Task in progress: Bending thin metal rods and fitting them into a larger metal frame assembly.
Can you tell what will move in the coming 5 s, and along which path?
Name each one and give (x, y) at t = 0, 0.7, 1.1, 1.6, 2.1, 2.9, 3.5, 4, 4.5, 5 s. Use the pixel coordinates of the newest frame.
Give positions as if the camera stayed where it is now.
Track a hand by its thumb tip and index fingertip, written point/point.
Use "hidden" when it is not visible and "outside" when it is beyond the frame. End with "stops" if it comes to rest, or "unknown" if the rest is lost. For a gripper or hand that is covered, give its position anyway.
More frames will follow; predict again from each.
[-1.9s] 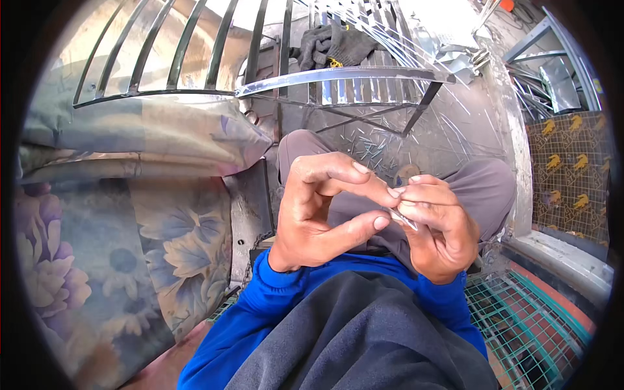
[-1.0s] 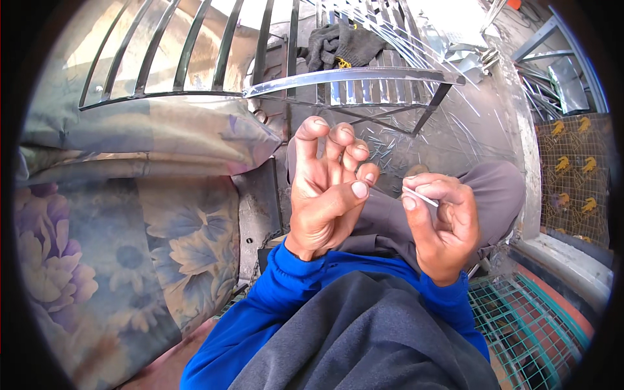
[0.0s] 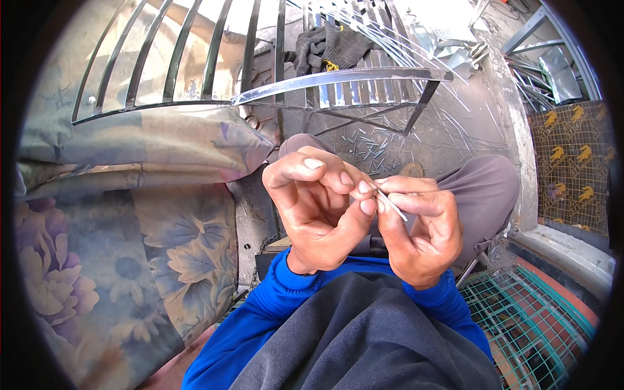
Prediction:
short thin metal rod piece: (392, 205) (393, 212) (391, 216) (412, 205) (422, 196) hidden hidden hidden hidden hidden
long bent metal wire: hidden hidden hidden hidden hidden (480, 130) (480, 130) (480, 130) (480, 130) (530, 142)
left hand: (371, 202)/(304, 163) (373, 204)/(289, 167) (371, 210)/(304, 162) (352, 197)/(330, 144) (364, 190)/(364, 178) (343, 147)/(320, 163) (338, 107)/(334, 93) (438, 96)/(442, 71) (419, 97)/(418, 88) (424, 92)/(417, 86)
right hand: (378, 203)/(397, 197) (381, 204)/(399, 203) (389, 204)/(398, 205) (391, 216)/(402, 204) (413, 206)/(424, 190) (399, 157)/(408, 142) (482, 136)/(479, 129) (528, 147)/(523, 149) (469, 167)/(477, 158) (507, 176)/(509, 179)

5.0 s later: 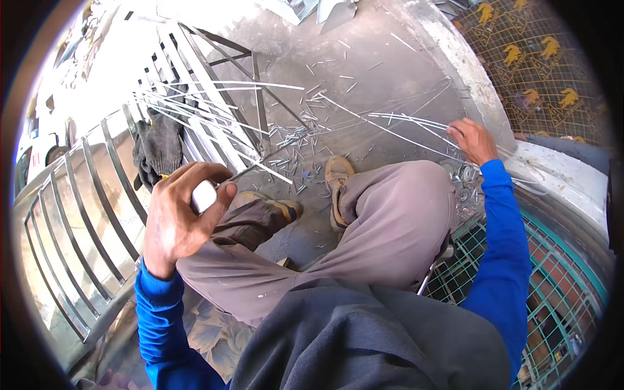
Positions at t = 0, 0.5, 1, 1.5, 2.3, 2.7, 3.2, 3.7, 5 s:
long bent metal wire: (450, 131) outside outside outside outside hidden hidden (176, 278) (232, 243)
left hand: (226, 189)/(220, 178) (234, 183)/(224, 163) (242, 186)/(230, 157) (263, 229)/(242, 209) (353, 198)/(360, 202) (288, 185)/(269, 173) (46, 301)/(36, 216) (36, 254)/(34, 249) (72, 301)/(70, 301)
right hand: (450, 130)/(454, 130) (520, 114)/(523, 107) (498, 133)/(503, 128) (522, 141)/(523, 131) (527, 168)/(525, 168) unknown

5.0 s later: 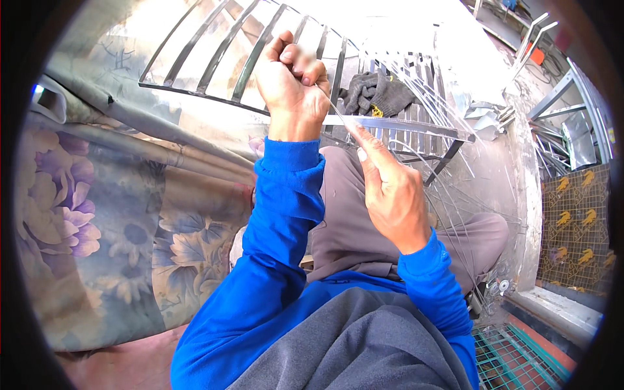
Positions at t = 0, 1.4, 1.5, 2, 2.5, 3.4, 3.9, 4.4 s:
long bent metal wire: (400, 180) (417, 184) (415, 182) (397, 175) (394, 155) (384, 143) (384, 138) (376, 135)
left hand: (278, 38)/(287, 33) (310, 21)/(320, 16) (297, 24)/(303, 19) (270, 17)/(281, 10) (287, 17)/(297, 10) (274, 9)/(290, 5) (300, 16)/(316, 17) (290, 18)/(304, 21)
right hand: (365, 155)/(355, 122) (427, 226)/(428, 198) (429, 219)/(428, 192) (412, 209)/(407, 179) (402, 166)/(398, 126) (365, 139)/(345, 91) (363, 122)/(340, 72) (352, 119)/(329, 67)

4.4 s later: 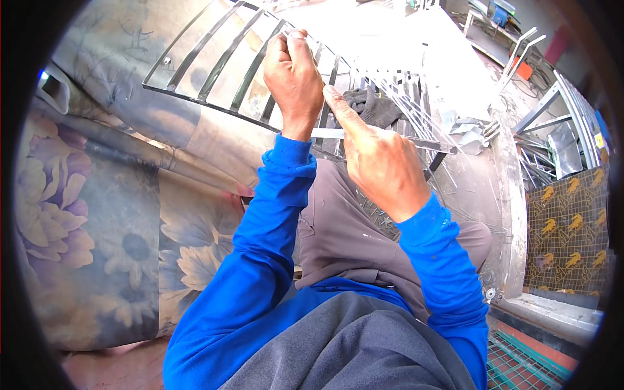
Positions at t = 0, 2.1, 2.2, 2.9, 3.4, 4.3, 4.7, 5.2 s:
long bent metal wire: (371, 151) (436, 202) (439, 199) (454, 201) (388, 186) (397, 179) (405, 170) (404, 181)
left hand: (297, 38)/(309, 41) (315, 41)/(321, 41) (315, 41)/(321, 42) (364, 23)/(375, 23) (381, 77)/(394, 76) (293, 7)/(296, 15) outside outside
right hand: (349, 136)/(332, 88) (443, 295)/(448, 284) (448, 292)/(455, 281) (462, 300)/(465, 276) (401, 194)/(401, 166) (427, 262)/(428, 236) (419, 215)/(423, 187) (399, 217)/(406, 193)

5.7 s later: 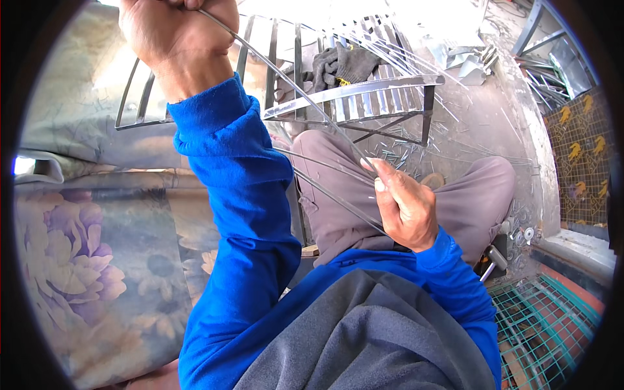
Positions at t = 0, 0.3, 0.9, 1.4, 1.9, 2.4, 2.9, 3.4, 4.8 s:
long bent metal wire: (351, 144) (351, 149) (354, 122) (309, 80) (270, 113) (271, 128) (282, 110) (251, 89) (382, 151)
right hand: (380, 184)/(375, 158) (382, 189)/(376, 164) (387, 168)/(379, 140) (361, 135)/(347, 98) (326, 169)/(309, 130) (320, 181)/(303, 134) (327, 169)/(310, 123) (296, 131)/(262, 77) (407, 202)/(404, 177)

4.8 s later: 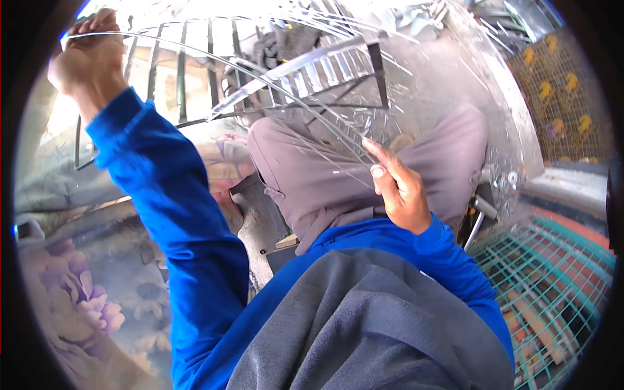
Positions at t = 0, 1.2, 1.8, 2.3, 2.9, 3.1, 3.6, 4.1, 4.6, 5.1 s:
long bent metal wire: (327, 119) (321, 141) (313, 146) (310, 145) (302, 146) (301, 143) (287, 142) (276, 141) (214, 106) (195, 122)
right hand: (371, 168)/(362, 142) (349, 169)/(351, 192) (337, 160)/(348, 200) (328, 159)/(342, 194) (318, 162)/(323, 194) (318, 149)/(317, 186) (305, 154)/(321, 189) (300, 131)/(299, 172) (260, 116)/(279, 155) (247, 130)/(277, 165)

